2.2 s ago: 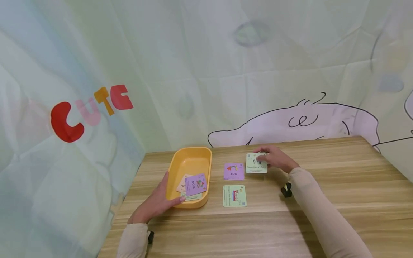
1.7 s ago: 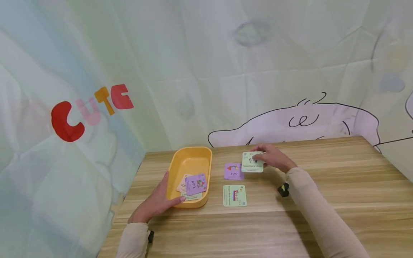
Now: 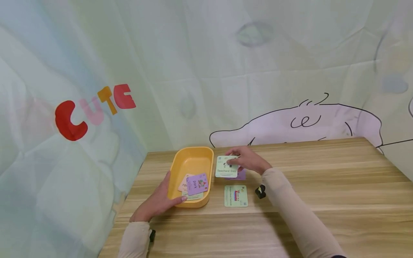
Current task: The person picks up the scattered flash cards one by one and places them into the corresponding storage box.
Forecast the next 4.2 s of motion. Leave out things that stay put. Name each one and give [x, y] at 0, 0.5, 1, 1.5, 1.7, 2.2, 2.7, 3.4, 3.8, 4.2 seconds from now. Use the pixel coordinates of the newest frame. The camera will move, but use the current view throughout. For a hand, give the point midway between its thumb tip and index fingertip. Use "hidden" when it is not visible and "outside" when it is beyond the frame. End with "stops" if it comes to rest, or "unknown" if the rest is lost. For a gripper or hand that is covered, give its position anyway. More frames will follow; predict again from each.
green Teachers' Day flash card: [226, 166] [221, 168] [214, 169] [210, 170] [208, 170] [204, 172] [200, 173] [196, 173] stops
right hand: [218, 160] [212, 161] [205, 162] [201, 163] [199, 164] [195, 165] [191, 166] stops

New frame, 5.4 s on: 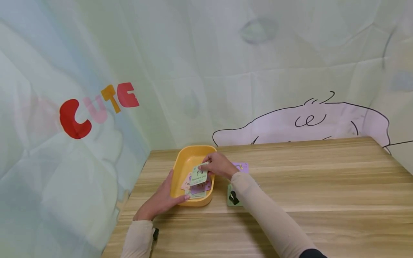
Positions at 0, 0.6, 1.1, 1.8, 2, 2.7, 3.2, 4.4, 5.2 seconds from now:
right hand: [194, 167] [194, 167] [193, 167] [197, 162] [199, 162] [214, 158] [222, 169] [230, 187] [231, 194]

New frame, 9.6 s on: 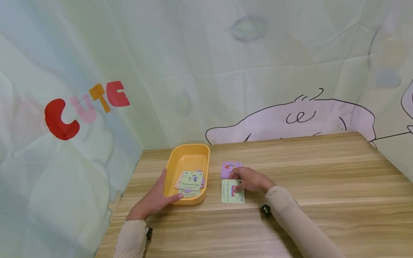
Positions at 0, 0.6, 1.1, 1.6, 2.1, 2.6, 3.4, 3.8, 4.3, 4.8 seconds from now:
green flash card with a cake picture: [233, 191] [232, 190] [233, 190] [233, 190] [233, 189] [233, 188] [234, 185] [234, 181] [233, 178] [233, 175]
right hand: [224, 185] [223, 184] [223, 184] [223, 183] [223, 182] [223, 181] [224, 178] [223, 174] [223, 171] [223, 168]

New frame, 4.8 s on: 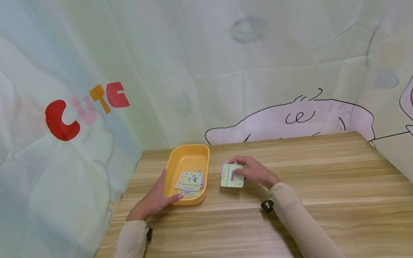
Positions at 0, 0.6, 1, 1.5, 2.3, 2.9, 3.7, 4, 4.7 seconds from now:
green flash card with a cake picture: [232, 176] [231, 174] [230, 173] [227, 172] [223, 171] [218, 171] [212, 170] [210, 170] [205, 169]
right hand: [222, 168] [221, 167] [220, 166] [217, 165] [213, 164] [208, 163] [203, 162] [201, 162] [197, 162]

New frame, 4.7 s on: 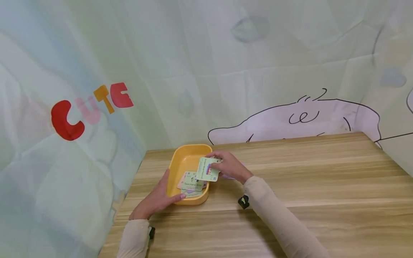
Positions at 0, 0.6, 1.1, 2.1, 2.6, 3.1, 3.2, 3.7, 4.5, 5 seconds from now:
green flash card with a cake picture: [208, 169] [203, 168] [197, 170] stops
right hand: [200, 162] [194, 160] [189, 162] stops

